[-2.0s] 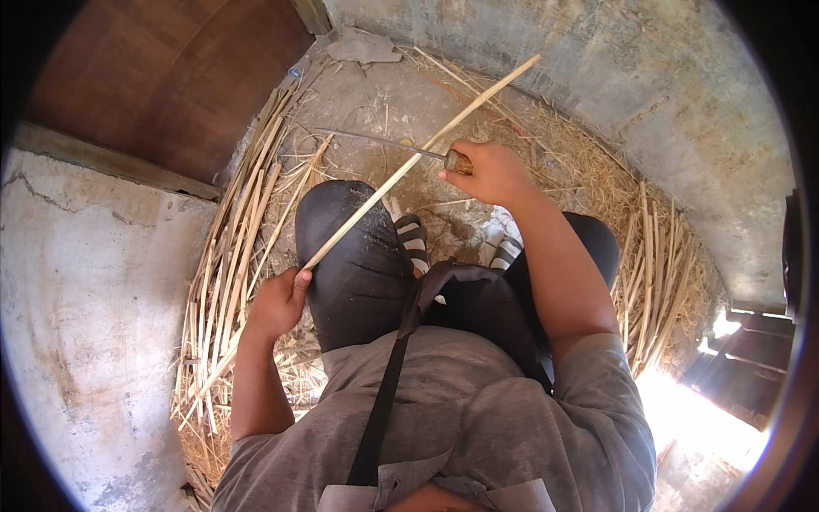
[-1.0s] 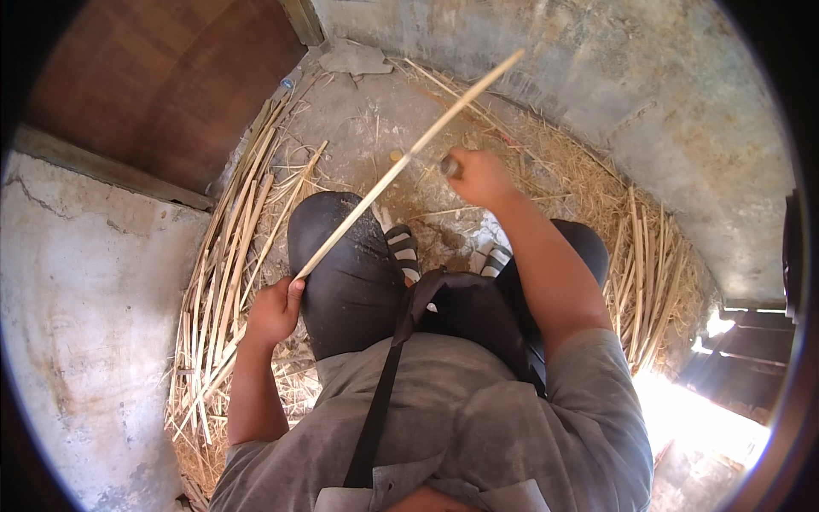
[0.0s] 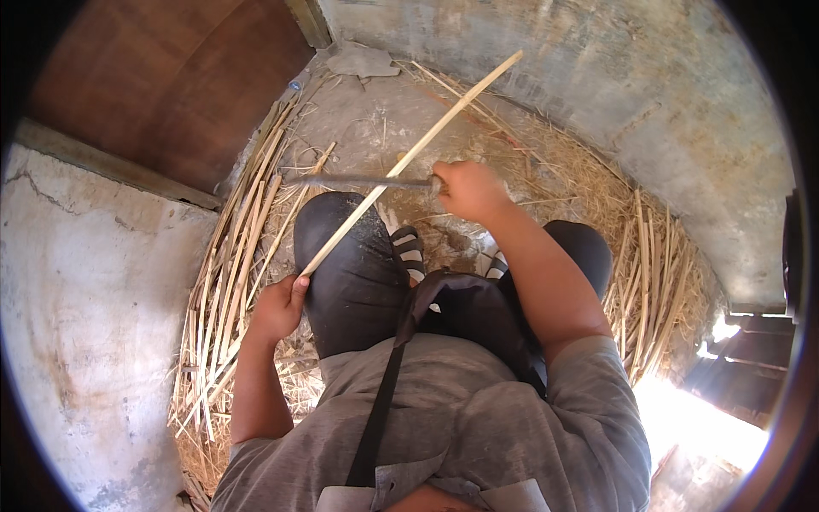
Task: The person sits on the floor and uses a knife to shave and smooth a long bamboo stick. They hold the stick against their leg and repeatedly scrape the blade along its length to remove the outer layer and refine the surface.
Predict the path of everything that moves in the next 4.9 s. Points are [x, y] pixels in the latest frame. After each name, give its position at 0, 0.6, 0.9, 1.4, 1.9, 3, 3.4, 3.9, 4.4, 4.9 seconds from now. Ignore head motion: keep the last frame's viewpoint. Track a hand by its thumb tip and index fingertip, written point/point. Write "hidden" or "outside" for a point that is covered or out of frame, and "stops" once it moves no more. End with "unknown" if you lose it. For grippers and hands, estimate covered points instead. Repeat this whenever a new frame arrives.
long knife with wooden handle: [369, 180] [378, 159] [370, 182] [363, 197] [380, 160] [403, 137] [371, 193] [360, 210] [362, 209] [395, 178]
right hand: [443, 195]/[441, 179] [438, 192]/[446, 176] [438, 195]/[439, 177] [434, 203]/[432, 185] [437, 195]/[445, 182] [445, 184]/[451, 170] [428, 204]/[432, 193] [433, 217]/[433, 202] [437, 219]/[433, 202] [445, 202]/[443, 188]

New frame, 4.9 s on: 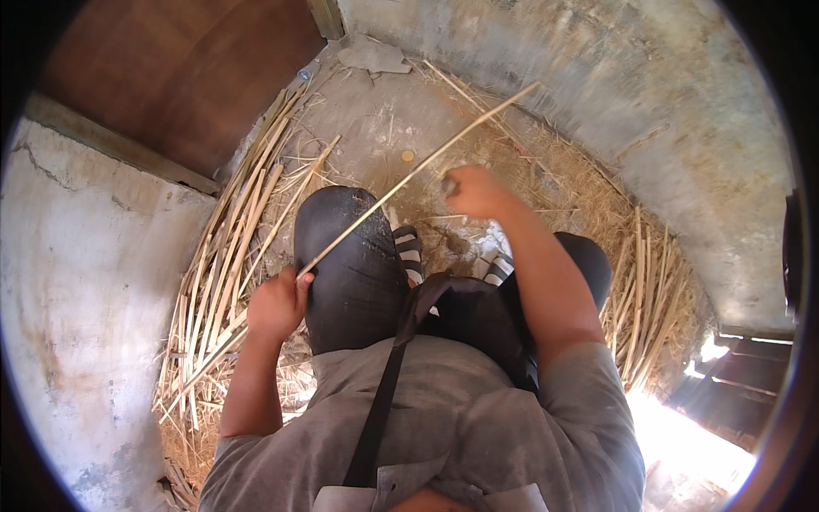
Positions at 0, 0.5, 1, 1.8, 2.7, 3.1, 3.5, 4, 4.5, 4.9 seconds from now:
long knife with wooden handle: [402, 177] [434, 154] [430, 157] [408, 171] [453, 138] [447, 134] [379, 201] [397, 184] [380, 195] [422, 157]
left hand: [309, 275]/[291, 284] [306, 273]/[287, 284] [306, 275]/[289, 285] [298, 279]/[291, 302] [290, 292]/[281, 315] [291, 293]/[282, 315] stops
right hand: [451, 206]/[449, 191] [467, 191]/[466, 180] [464, 193]/[467, 183] [462, 200]/[464, 188] [478, 186]/[480, 175] [484, 187]/[483, 175] [457, 207]/[455, 194] [470, 201]/[467, 185] [459, 206]/[457, 189] [479, 193]/[478, 180]

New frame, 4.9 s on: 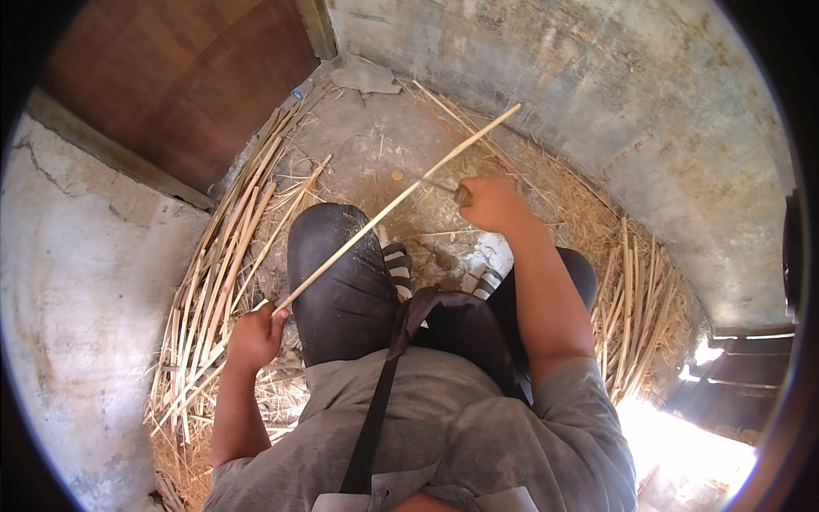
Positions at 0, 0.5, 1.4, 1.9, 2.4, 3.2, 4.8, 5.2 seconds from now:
long knife with wooden handle: [412, 175] [404, 179] [460, 150] [437, 149] [449, 140] [379, 202] [417, 169] [437, 165]
right hand: [466, 209]/[466, 196] [466, 205]/[467, 194] [479, 195]/[481, 183] [474, 202]/[476, 191] [479, 191]/[478, 180] [454, 215]/[454, 201] [462, 203]/[462, 192] [474, 199]/[471, 187]

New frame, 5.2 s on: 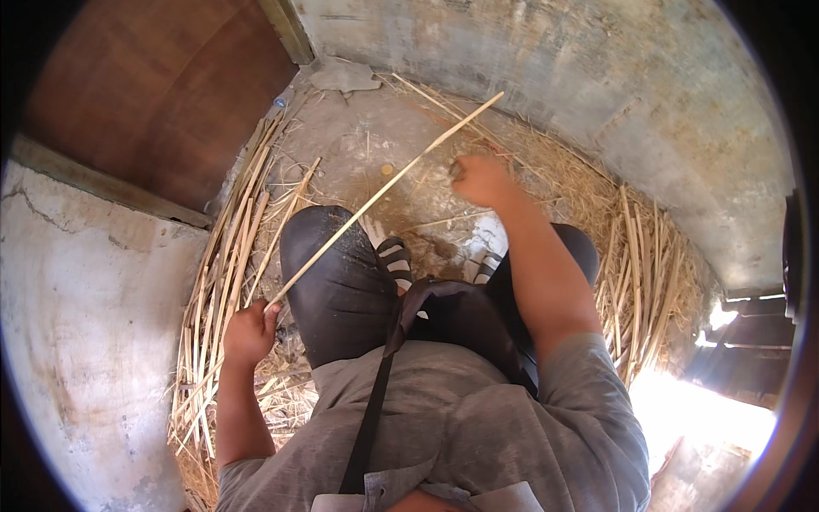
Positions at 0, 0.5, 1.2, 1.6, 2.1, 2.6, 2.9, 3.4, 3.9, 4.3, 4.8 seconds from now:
long knife with wooden handle: [417, 155] [434, 133] [367, 190] [411, 158] [421, 147] [441, 137] [384, 182] [358, 193] [395, 161] [387, 168] [388, 172]
right hand: [458, 183]/[454, 172] [455, 175]/[461, 161] [430, 206]/[431, 193] [453, 185]/[454, 173] [458, 180]/[457, 167] [461, 176]/[464, 165] [433, 201]/[432, 189] [429, 209]/[428, 196] [432, 197]/[439, 183] [425, 202]/[430, 186] [430, 214]/[435, 200]

